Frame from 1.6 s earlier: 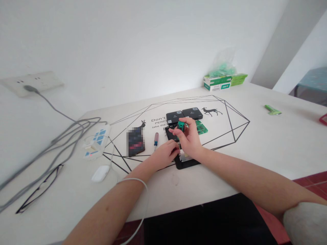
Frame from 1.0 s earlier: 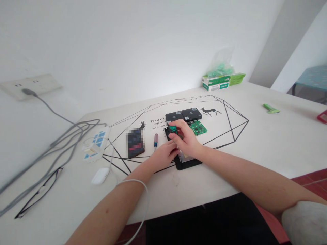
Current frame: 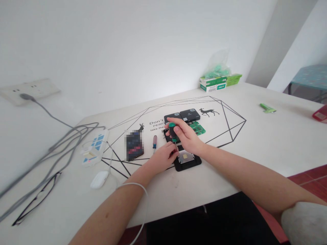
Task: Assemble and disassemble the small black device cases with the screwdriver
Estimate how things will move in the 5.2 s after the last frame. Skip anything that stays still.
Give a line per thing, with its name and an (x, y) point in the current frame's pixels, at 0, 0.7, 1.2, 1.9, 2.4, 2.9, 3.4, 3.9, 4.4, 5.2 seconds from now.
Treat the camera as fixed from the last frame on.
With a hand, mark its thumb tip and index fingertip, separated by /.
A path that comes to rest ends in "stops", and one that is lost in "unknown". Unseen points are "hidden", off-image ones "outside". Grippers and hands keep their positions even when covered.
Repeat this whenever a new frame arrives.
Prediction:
left hand: (177, 152)/(176, 156) (177, 153)/(176, 144) (178, 153)/(177, 140) (179, 153)/(177, 142) (179, 153)/(177, 142) (179, 152)/(176, 141) (179, 152)/(177, 140) (180, 153)/(176, 141) (179, 153)/(177, 145) (180, 152)/(178, 148)
right hand: (175, 128)/(166, 123) (173, 130)/(170, 126) (177, 128)/(165, 128) (178, 130)/(166, 125) (181, 129)/(170, 130) (176, 128)/(174, 118) (172, 133)/(173, 122) (174, 134)/(173, 122) (180, 132)/(173, 120) (179, 135)/(171, 126)

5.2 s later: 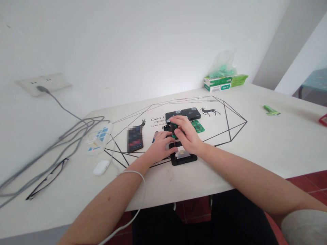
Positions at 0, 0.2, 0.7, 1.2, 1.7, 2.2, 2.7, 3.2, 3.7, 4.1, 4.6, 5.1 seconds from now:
green and black screwdriver: (174, 131) (176, 130) (175, 131) (176, 131) (176, 130) (184, 125) (176, 131) (175, 133) (175, 132) (175, 134) stops
left hand: (177, 148)/(176, 144) (178, 149)/(176, 143) (179, 148)/(177, 144) (179, 149)/(176, 146) (177, 149)/(175, 149) (173, 144)/(171, 146) (164, 137)/(165, 138) (162, 138)/(163, 140) (173, 151)/(176, 151) (173, 156)/(179, 159) stops
right hand: (176, 130)/(168, 121) (170, 133)/(171, 122) (174, 133)/(170, 123) (179, 129)/(174, 115) (177, 130)/(171, 118) (184, 124)/(180, 112) (175, 133)/(169, 123) (175, 136)/(168, 125) (175, 135)/(168, 125) (175, 137)/(168, 126) (174, 138)/(167, 126) (174, 138)/(167, 128)

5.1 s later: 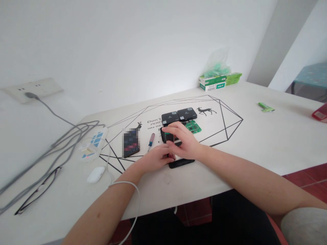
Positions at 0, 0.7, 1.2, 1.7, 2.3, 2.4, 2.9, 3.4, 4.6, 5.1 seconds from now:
left hand: (172, 160)/(174, 161) (173, 159)/(175, 162) (173, 159)/(175, 161) (173, 159)/(174, 162) (172, 159)/(174, 155) (172, 160)/(176, 153) (172, 160)/(176, 148) stops
right hand: (170, 141)/(161, 131) (165, 145)/(158, 134) (165, 144)/(159, 134) (164, 142)/(160, 134) (166, 142)/(162, 135) (167, 138)/(164, 135) (168, 134)/(169, 130) (168, 133)/(165, 131) (170, 128)/(164, 129) (172, 126)/(164, 127)

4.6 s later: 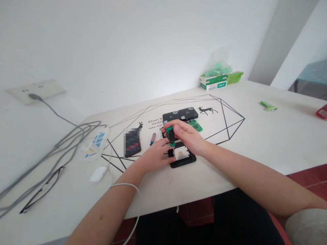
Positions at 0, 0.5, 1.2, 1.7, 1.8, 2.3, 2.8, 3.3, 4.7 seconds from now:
green and black screwdriver: (171, 138) (172, 138) (169, 146) (166, 204) (171, 206) (187, 210) (166, 202) (165, 148) (167, 135)
left hand: (174, 159)/(177, 150) (175, 159)/(179, 149) (174, 159)/(175, 154) (170, 159)/(175, 159) (176, 158)/(179, 159) (173, 156)/(180, 148) (163, 145)/(169, 138) (167, 152)/(167, 150) (176, 158)/(178, 157)
right hand: (172, 128)/(166, 129) (173, 125)/(165, 127) (169, 134)/(161, 137) (159, 179)/(159, 181) (163, 182)/(162, 186) (171, 182)/(175, 182) (175, 171)/(175, 174) (183, 138)/(181, 142) (166, 142)/(168, 139)

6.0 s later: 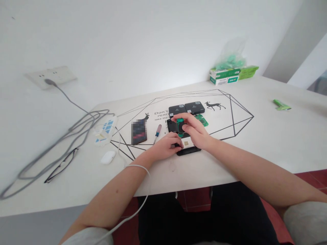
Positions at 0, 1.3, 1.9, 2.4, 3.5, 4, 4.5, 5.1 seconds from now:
green and black screwdriver: (180, 128) (181, 127) (180, 126) (192, 114) (189, 118) (189, 118) (189, 119) (188, 120)
left hand: (181, 148)/(182, 150) (179, 149)/(182, 149) (180, 149)/(182, 150) (170, 136)/(171, 136) (167, 132)/(170, 133) (180, 142)/(180, 139) (185, 150)/(182, 144) (183, 149)/(181, 144)
right hand: (181, 125)/(173, 119) (180, 126)/(177, 112) (182, 125)/(176, 114) (187, 113)/(187, 102) (185, 119)/(184, 109) (186, 119)/(184, 109) (185, 120)/(184, 111) (180, 121)/(184, 112)

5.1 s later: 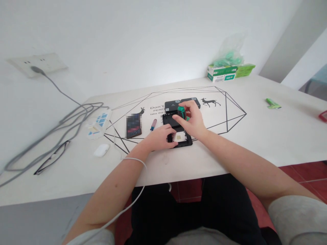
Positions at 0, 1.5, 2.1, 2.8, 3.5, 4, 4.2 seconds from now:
right hand: (174, 116)/(179, 107) (174, 116)/(181, 108) (174, 117)/(181, 108) (181, 110)/(177, 108) (181, 107)/(181, 103) (186, 101)/(183, 106) (182, 105)/(182, 106)

